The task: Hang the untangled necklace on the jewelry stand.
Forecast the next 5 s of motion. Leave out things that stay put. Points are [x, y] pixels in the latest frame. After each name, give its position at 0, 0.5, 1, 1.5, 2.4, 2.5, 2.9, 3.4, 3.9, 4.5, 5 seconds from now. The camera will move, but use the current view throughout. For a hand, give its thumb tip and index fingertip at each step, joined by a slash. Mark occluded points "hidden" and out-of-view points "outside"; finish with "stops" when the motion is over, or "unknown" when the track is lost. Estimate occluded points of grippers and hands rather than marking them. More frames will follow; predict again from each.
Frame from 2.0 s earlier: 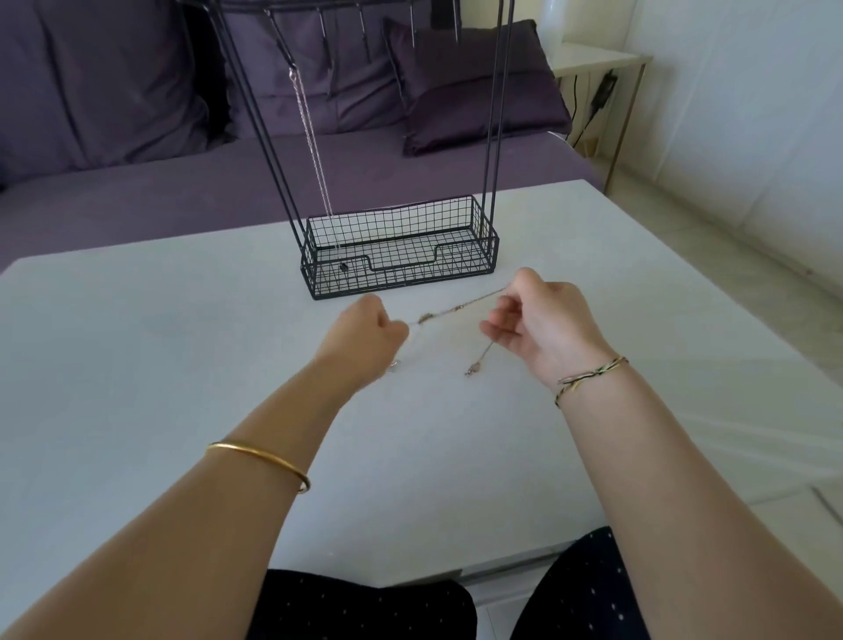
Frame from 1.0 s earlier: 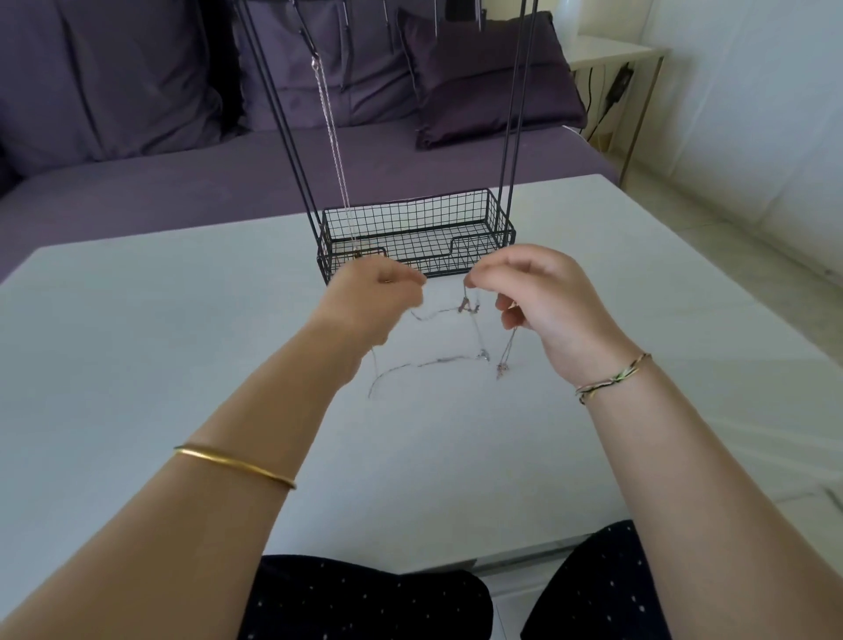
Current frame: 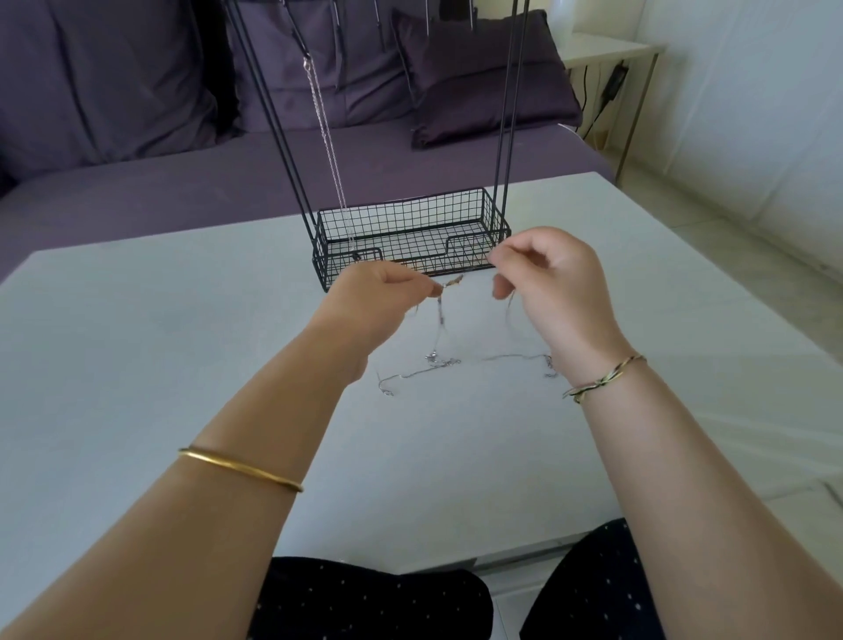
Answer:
silver necklace with heart pendant: [421, 354] [420, 354] [418, 369] [424, 316] [332, 349] [336, 363] [344, 383] [302, 366] [397, 384] [404, 386] [404, 383]
thin rose-gold necklace: [487, 306] [494, 341] [480, 339] [493, 335] [496, 327] [494, 345] [493, 370] [547, 367] [462, 363] [466, 364] [458, 364]
left hand: [428, 276]/[444, 283] [403, 266]/[425, 273] [414, 275]/[433, 293] [341, 274]/[360, 281] [246, 264]/[282, 300] [253, 268]/[284, 305] [290, 346]/[290, 332] [403, 375]/[400, 378] [411, 328]/[432, 326] [431, 312]/[430, 323] [427, 299]/[435, 312]
right hand: [497, 250]/[491, 259] [497, 266]/[495, 273] [521, 244]/[520, 244] [526, 286]/[517, 279] [562, 272]/[572, 304] [554, 291]/[567, 316] [549, 334]/[544, 333] [433, 363]/[428, 364] [448, 317]/[447, 320] [454, 291]/[442, 299] [445, 293]/[434, 291]

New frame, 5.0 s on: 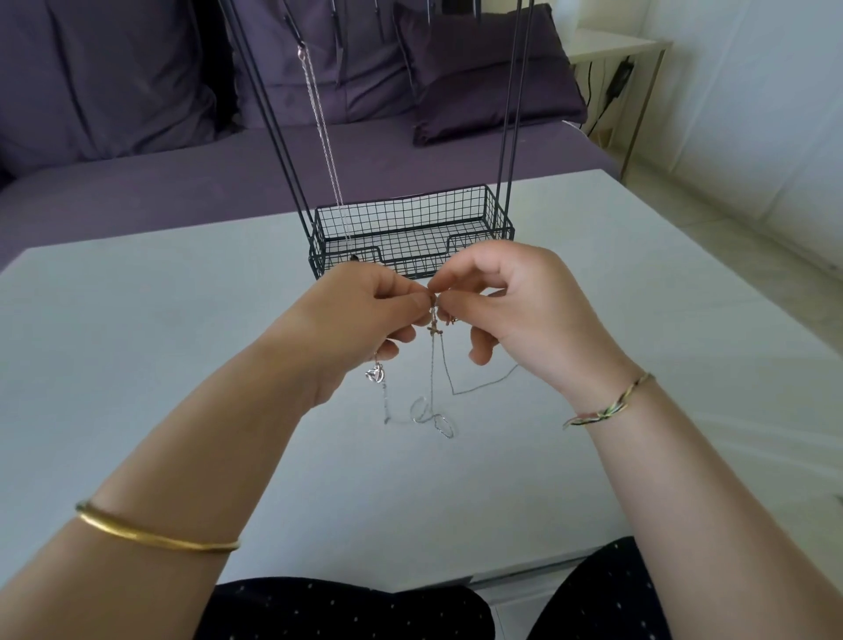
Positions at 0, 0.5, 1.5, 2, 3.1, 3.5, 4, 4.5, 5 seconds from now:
silver necklace with heart pendant: [402, 389] [403, 386] [437, 369] [433, 381] [414, 381] [422, 384] [432, 376] [438, 373] [427, 372]
thin rose-gold necklace: [458, 369] [459, 366] [491, 355] [484, 363] [476, 369] [478, 375] [479, 371] stops
left hand: [426, 301]/[435, 315] [433, 290]/[436, 303] [449, 279]/[456, 272] [442, 277]/[452, 285] [428, 284]/[438, 305] [423, 291]/[438, 305] [437, 282]/[453, 299] [435, 276]/[450, 288] [462, 277]/[471, 276]
right hand: [445, 294]/[434, 292] [448, 283]/[437, 291] [462, 269]/[456, 270] [451, 277]/[444, 286] [452, 284]/[444, 287] [451, 288]/[457, 290] [461, 282]/[467, 280] [468, 282]/[470, 276] [476, 273]/[475, 276]

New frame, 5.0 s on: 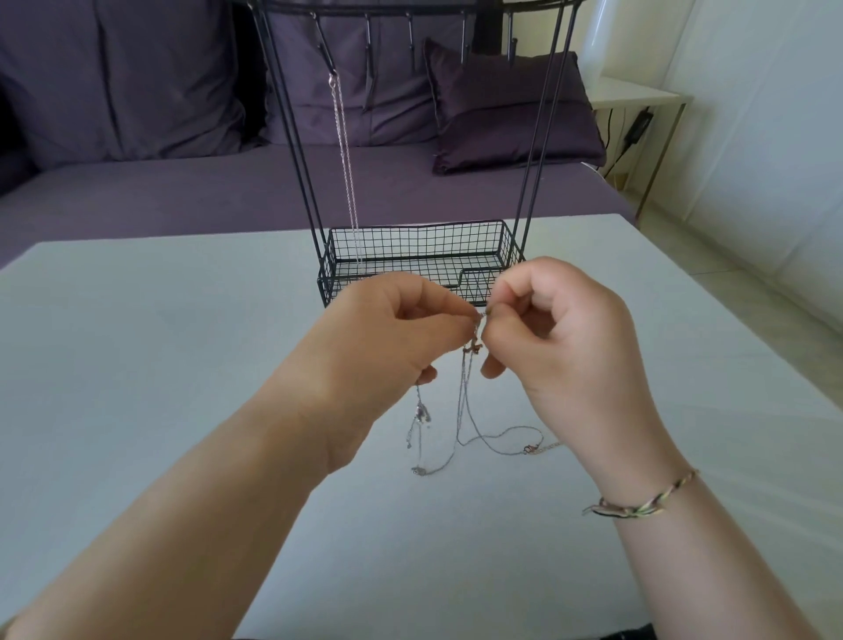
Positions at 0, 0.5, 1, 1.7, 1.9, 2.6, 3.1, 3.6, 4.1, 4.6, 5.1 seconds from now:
silver necklace with heart pendant: [431, 422] [420, 423] [411, 458] [423, 445] [421, 452] [419, 411] [412, 434] [394, 416] [399, 401] [400, 421] [429, 363]
thin rose-gold necklace: [487, 420] [486, 420] [486, 427] [482, 426] [483, 425] [482, 399] [480, 408] [470, 391] [455, 384] [453, 402] [452, 391]
left hand: [476, 323]/[486, 323] [467, 316]/[472, 325] [449, 348]/[465, 361] [459, 334]/[464, 345] [472, 342]/[467, 352] [439, 293]/[447, 304] [433, 336]/[461, 327] [393, 210]/[457, 308] [402, 199]/[440, 263] [439, 199]/[479, 243] [441, 330]/[445, 342]
right hand: [491, 320]/[490, 323] [493, 331]/[483, 333] [472, 334]/[473, 337] [484, 338]/[472, 345] [478, 330]/[475, 341] [478, 341]/[477, 355] [478, 344]/[478, 352] [487, 343]/[490, 349] [467, 348]/[461, 353] [433, 319]/[431, 354] [530, 273]/[518, 284]

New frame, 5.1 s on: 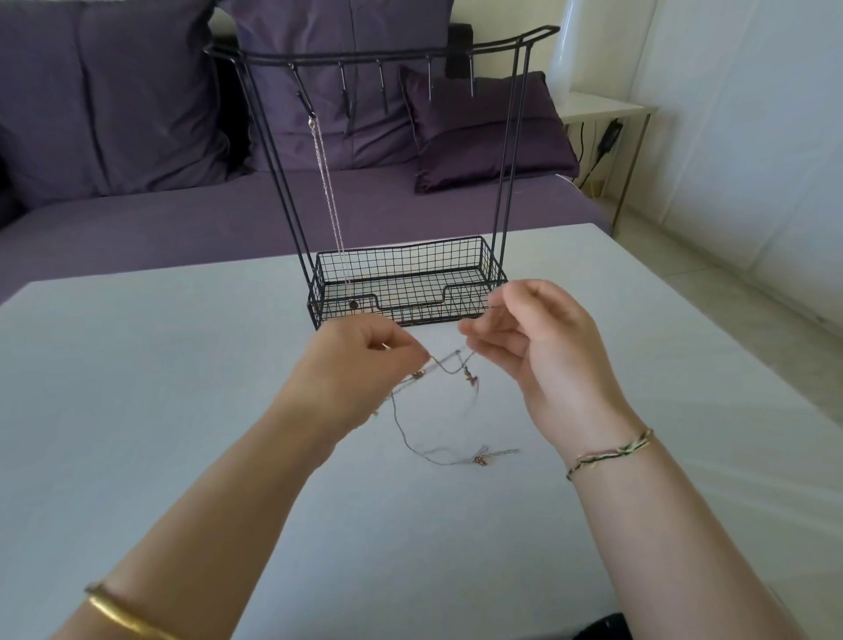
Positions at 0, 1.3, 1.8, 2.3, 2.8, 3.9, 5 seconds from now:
silver necklace with heart pendant: [415, 377] [404, 371] [414, 376] [390, 372] [408, 412] [418, 400] [364, 399]
thin rose-gold necklace: [437, 402] [376, 422] [355, 415] [351, 423] [378, 425] [453, 386] [557, 396]
left hand: [424, 347]/[429, 357] [344, 307]/[360, 318] [377, 297]/[366, 323] [374, 278]/[373, 320] [381, 300]/[434, 340] [392, 282]/[430, 285] [321, 274]/[370, 284]
right hand: [502, 289]/[491, 300] [506, 336]/[525, 298] [476, 372]/[482, 282] [471, 371]/[483, 298] [479, 351]/[469, 329] [464, 317]/[455, 341] [571, 287]/[577, 287]

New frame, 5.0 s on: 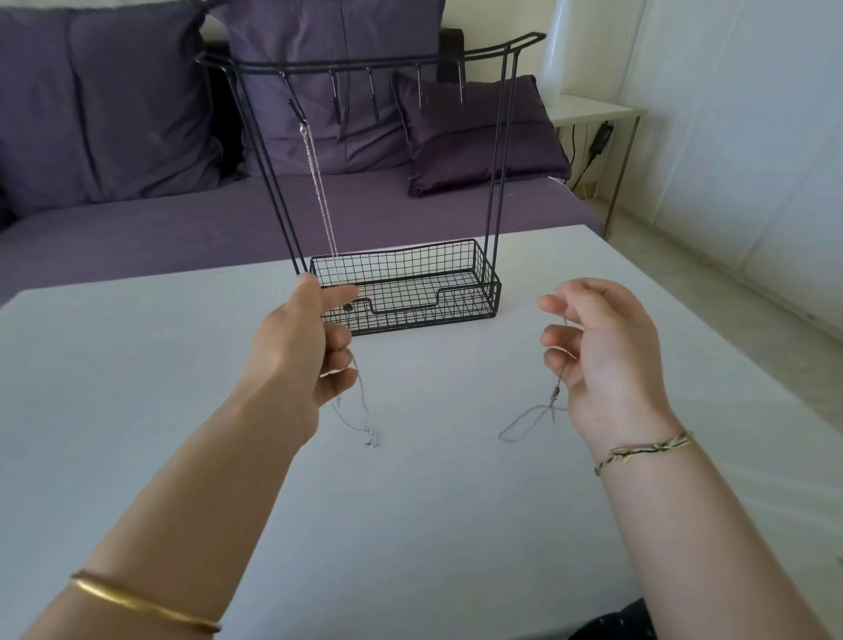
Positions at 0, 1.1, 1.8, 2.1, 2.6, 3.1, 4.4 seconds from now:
silver necklace with heart pendant: [358, 402] [388, 408] [378, 390] [393, 404] [426, 353] [368, 314] [374, 156]
thin rose-gold necklace: [547, 396] [477, 426] stops
left hand: [314, 279]/[363, 288] [391, 357]/[429, 345] [366, 358]/[384, 337] [374, 364]/[397, 360] [335, 374]/[365, 356] [342, 378]/[368, 362] [295, 72]/[317, 78]
right hand: [561, 288]/[566, 289] [460, 330]/[446, 337] [398, 346]/[382, 340] [364, 364]/[369, 356] [453, 272]/[448, 279] [374, 141]/[373, 151] [398, 76]/[392, 92]

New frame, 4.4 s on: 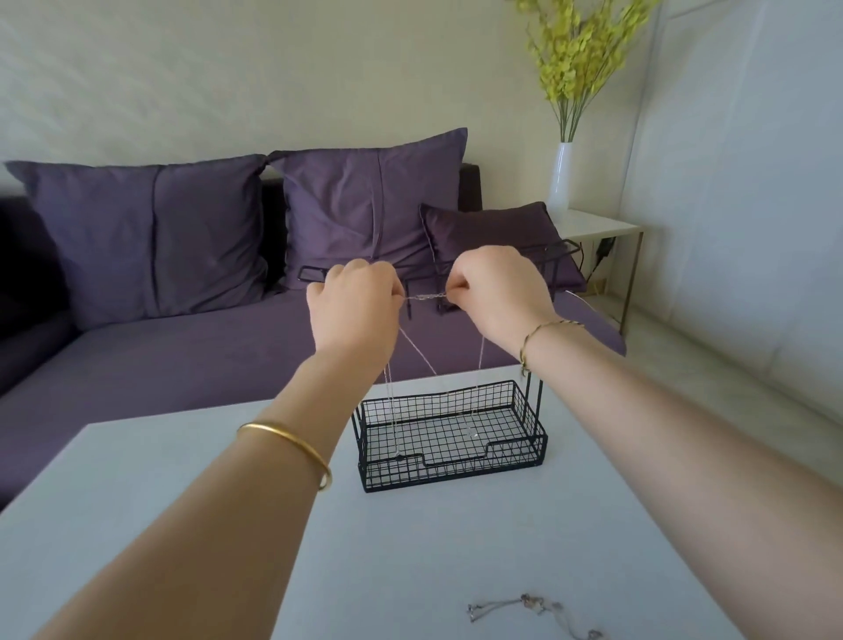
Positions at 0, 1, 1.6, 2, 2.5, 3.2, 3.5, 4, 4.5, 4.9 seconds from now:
silver necklace with heart pendant: [435, 337] [424, 354] stops
thin rose-gold necklace: [533, 606] [533, 606] [533, 606] [533, 606] [563, 622] [557, 612] [569, 622] [566, 619] [524, 636] [533, 576]
left hand: [380, 289]/[395, 288] [390, 310]/[392, 304] [474, 516]/[470, 495] [479, 580]/[475, 568] [501, 587]/[500, 607] [493, 542]/[498, 537] [498, 564]/[500, 538] [481, 540]/[504, 518] [505, 544]/[536, 518] [449, 528]/[481, 525]
right hand: [462, 286]/[455, 294] [476, 336]/[472, 333] [560, 520]/[565, 520] [589, 604]/[597, 624] [574, 562]/[559, 576] [523, 547]/[518, 557] [530, 527]/[533, 555] [510, 559]/[516, 566] [503, 561]/[503, 564] [576, 515]/[576, 522]

